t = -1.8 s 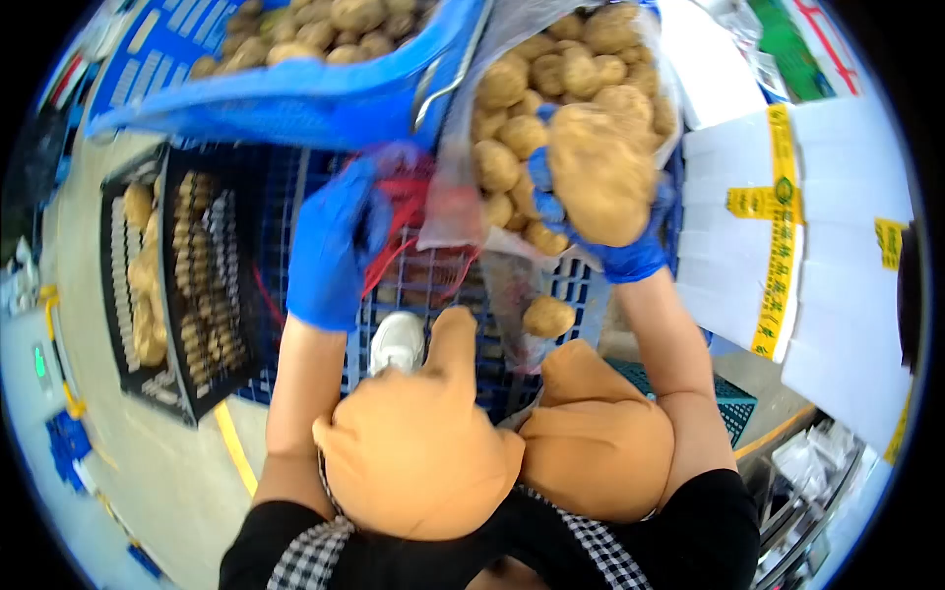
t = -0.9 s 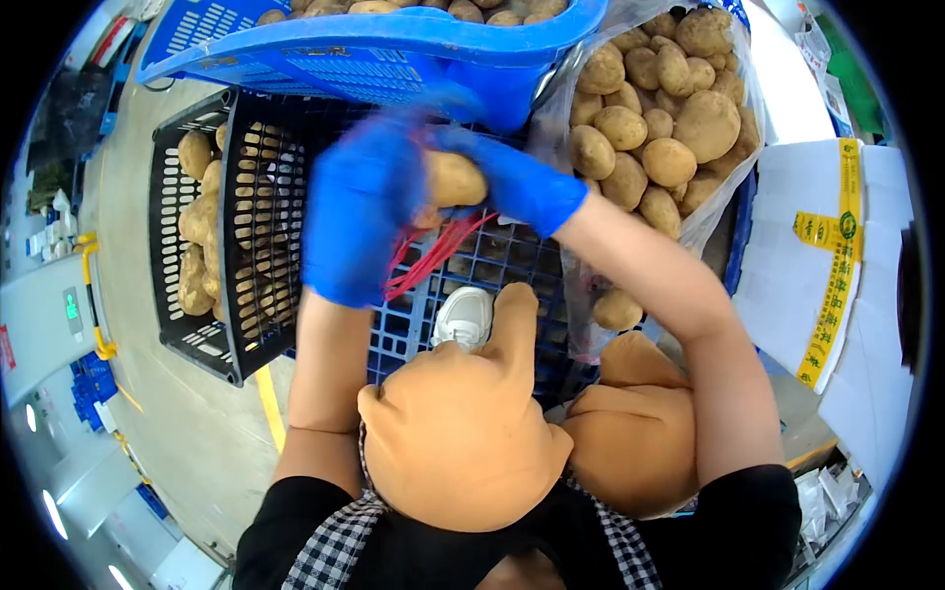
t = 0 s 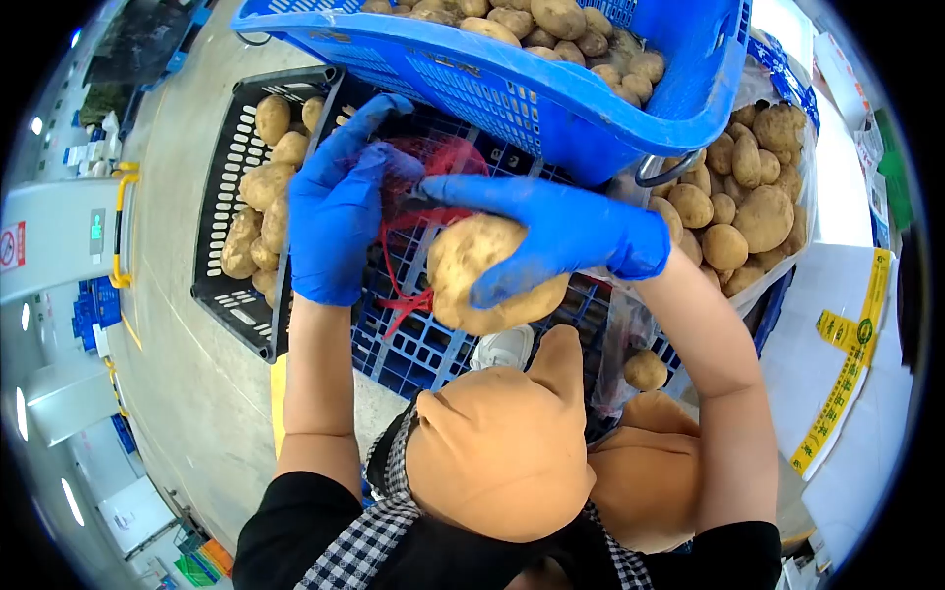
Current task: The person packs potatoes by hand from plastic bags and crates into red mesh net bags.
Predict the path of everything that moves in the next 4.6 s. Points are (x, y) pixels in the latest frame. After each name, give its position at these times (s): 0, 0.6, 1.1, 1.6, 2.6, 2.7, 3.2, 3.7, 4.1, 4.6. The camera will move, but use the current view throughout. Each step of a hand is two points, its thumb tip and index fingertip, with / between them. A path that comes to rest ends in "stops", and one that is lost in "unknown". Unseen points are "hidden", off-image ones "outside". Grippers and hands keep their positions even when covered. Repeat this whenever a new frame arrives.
large oval potato: (487, 276) (540, 327) (624, 272) (704, 238) (508, 232) (527, 234) (655, 406) (714, 514) (732, 559) (734, 544)
red mesh net bag: (428, 174) (494, 225) (523, 226) (574, 232) (496, 215) (483, 210) (668, 330) hidden outside (731, 568)
red mesh net bag: hidden hidden hidden hidden hidden hidden hidden hidden (743, 526) (738, 498)
left hand: (384, 152)/(390, 106) (425, 177)/(442, 123) (444, 223)/(450, 216) (494, 174)/(520, 151) (475, 165)/(509, 132) (363, 123)/(403, 79) (785, 197)/(738, 108) (719, 522)/(728, 514) (770, 489)/(764, 488) (729, 471)/(753, 457)
right hand: (473, 304)/(424, 204) (499, 323)/(485, 240) (639, 232)/(601, 212) (747, 213)/(661, 159) (510, 204)/(513, 206) (527, 227)/(539, 207) (659, 313)/(633, 273) unknown

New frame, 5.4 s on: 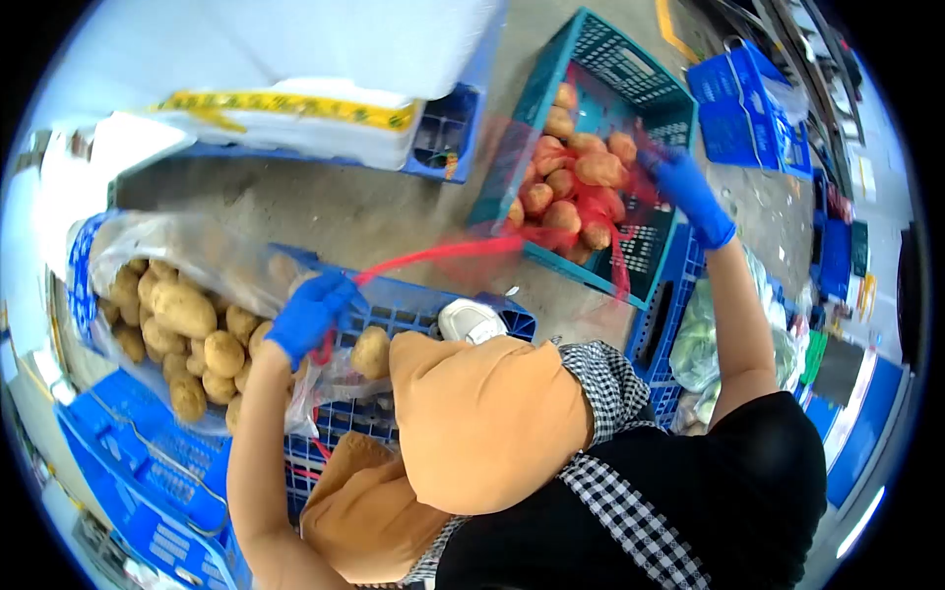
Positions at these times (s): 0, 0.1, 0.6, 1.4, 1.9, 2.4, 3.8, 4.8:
red mesh net bag: (613, 170) (580, 189) hidden hidden hidden hidden hidden hidden
red mesh net bag: (436, 254) (378, 247) (239, 407) (238, 467) (220, 435) (248, 476) (237, 436) (254, 455)
left hand: (356, 285)/(358, 292) (293, 295)/(311, 303) (249, 436)/(249, 416) (219, 459)/(212, 447) (209, 462)/(208, 444) (202, 467)/(201, 449) (222, 484)/(222, 486) (229, 471)/(233, 464)
right hand: (642, 154)/(638, 166) (593, 193)/(590, 200) (209, 363)/(223, 377) (228, 469)/(246, 467) (197, 397)/(198, 403) (236, 450)/(235, 453) (238, 383)/(240, 376) (250, 434)/(242, 426)

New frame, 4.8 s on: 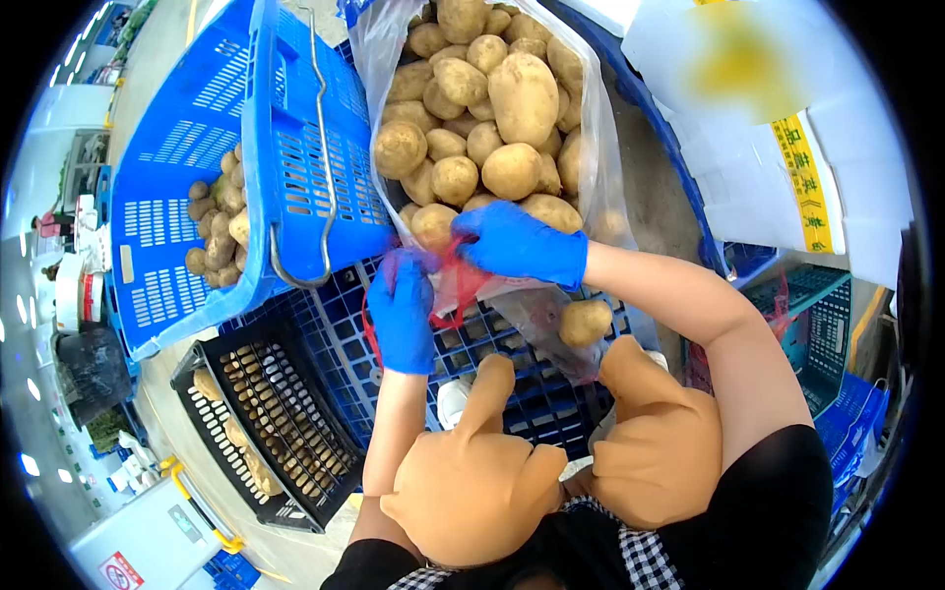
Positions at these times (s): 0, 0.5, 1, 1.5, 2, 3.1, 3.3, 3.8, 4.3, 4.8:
red mesh net bag: (450, 277) (456, 293) (458, 279) (469, 241) (477, 222) (472, 220) (473, 217) (474, 213) (477, 214) (453, 221)
large pale spotted potato: hidden hidden hidden hidden hidden hidden hidden hidden (400, 39) (466, 114)
left hand: (411, 255)/(427, 257) (430, 268)/(445, 268) (432, 266)/(445, 265) (453, 216)/(455, 200) (465, 209)/(465, 187) (462, 200)/(461, 194) (460, 197)/(461, 189) (463, 198)/(465, 185) (462, 201)/(466, 187) (433, 188)/(441, 176)
right hand: (466, 255)/(457, 240) (370, 133)/(386, 130) (397, 131)/(391, 127) (366, 105)/(364, 86) outside (437, 45)/(444, 23) (364, 40)/outside (405, 6)/(392, 5) (378, 44)/(390, 22) (529, 84)/(449, 87)

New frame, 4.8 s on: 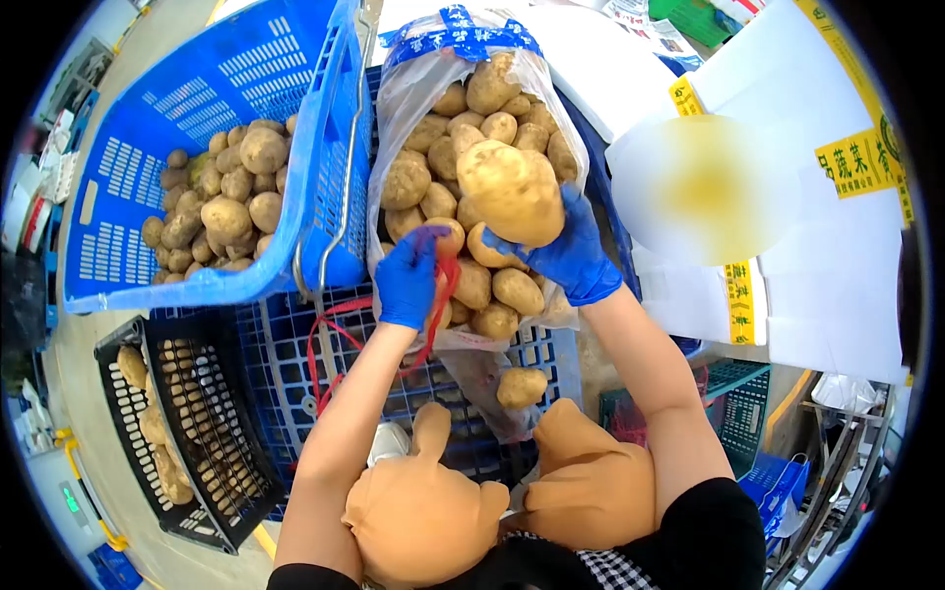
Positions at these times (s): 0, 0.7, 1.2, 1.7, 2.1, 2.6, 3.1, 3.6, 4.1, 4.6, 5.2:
red mesh net bag: (443, 273) (440, 301) (422, 305) (425, 307) (407, 324) (424, 352) (454, 308) (486, 261) (426, 213) (396, 208) (380, 217)
large pale spotted potato: (511, 192) (491, 265) (484, 269) (486, 267) (485, 255) (307, 287) (89, 452) hidden hidden hidden hidden
left hand: (435, 239)/(442, 230) (418, 249)/(430, 219) (449, 283)/(435, 226) (445, 286)/(434, 223) (395, 275)/(410, 241) (412, 323)/(414, 322) (400, 387)/(400, 382) (498, 233)/(482, 201) (425, 150)/(409, 139) (413, 121)/(412, 119) (402, 111)/(401, 109)
right hand: (573, 188)/(498, 163) (545, 302)/(490, 204) (519, 344)/(500, 195) (519, 335)/(501, 195) (514, 288)/(458, 229) (311, 253)/(297, 246) (106, 473)/(105, 466) (512, 131)/(520, 111) (555, 48)/(554, 43) (483, 88)/(477, 74) (447, 228)/(434, 180)

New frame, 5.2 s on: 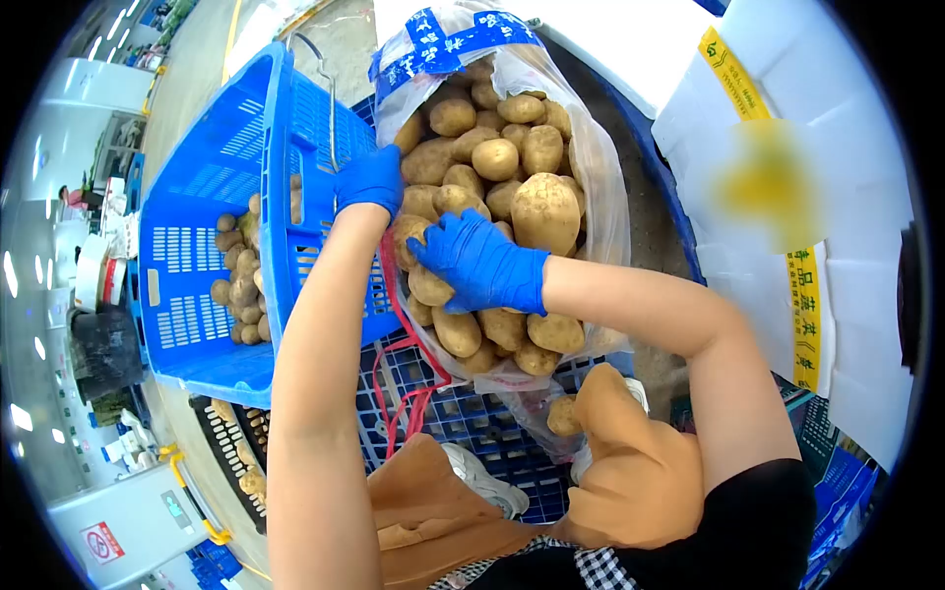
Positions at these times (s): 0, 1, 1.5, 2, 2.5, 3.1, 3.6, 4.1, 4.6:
red mesh net bag: (394, 280) (420, 328) (422, 340) (455, 322) (426, 449) (429, 415) (464, 320) (462, 299) (457, 297)
large knobbly potato: hidden hidden (487, 114) (441, 174) (177, 430) hidden hidden hidden hidden
left hand: (387, 165)/(389, 160) (409, 179)/(408, 171) (420, 183)/(417, 179) (450, 296)/(450, 283) (401, 421)/(408, 410) (420, 381)/(418, 360) (476, 239)/(466, 220) (467, 245)/(464, 223) (464, 244)/(464, 219)
right hand: (448, 296)/(427, 245) (447, 54)/(446, 44) (492, 109)/(477, 86) (470, 180)/(438, 127) (142, 425)/(153, 382) (385, 227)/(403, 230) (511, 78)/(508, 60) (472, 112)/(461, 113) (515, 64)/(507, 43)

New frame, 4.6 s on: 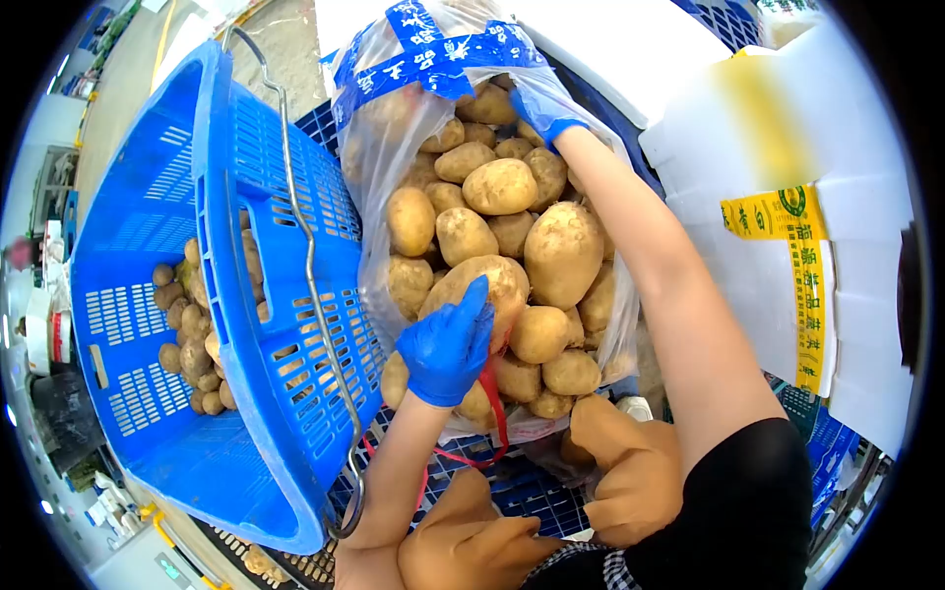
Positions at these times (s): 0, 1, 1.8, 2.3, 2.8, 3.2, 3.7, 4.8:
red mesh net bag: (489, 376) (474, 372) (495, 421) (449, 494) hidden hidden hidden (470, 498)
bunch of red mesh bags: (424, 489) (424, 489) (424, 489) (424, 489) (376, 535) (382, 513) (302, 588) (355, 543)
large egg-shaped potato: (563, 254) (563, 254) (563, 254) (563, 254) (563, 254) (563, 254) (563, 254) (558, 214)
round rough potato: (406, 285) (406, 285) (379, 318) (403, 468) (403, 468) (403, 468) (403, 468) hidden
left hand: (484, 307)/(485, 279) (463, 290)/(445, 268) (494, 376)/(446, 316) (415, 490)/(415, 473) outside (411, 505)/(368, 493) outside/(252, 587) (467, 462)/(476, 430)
right hand: (510, 69)/(500, 44) (507, 154)/(511, 132) (372, 212)/(361, 201) (513, 192)/(519, 188) (491, 186)/(491, 195) (490, 185)/(494, 193) (491, 181)/(486, 191) (614, 173)/(497, 205)

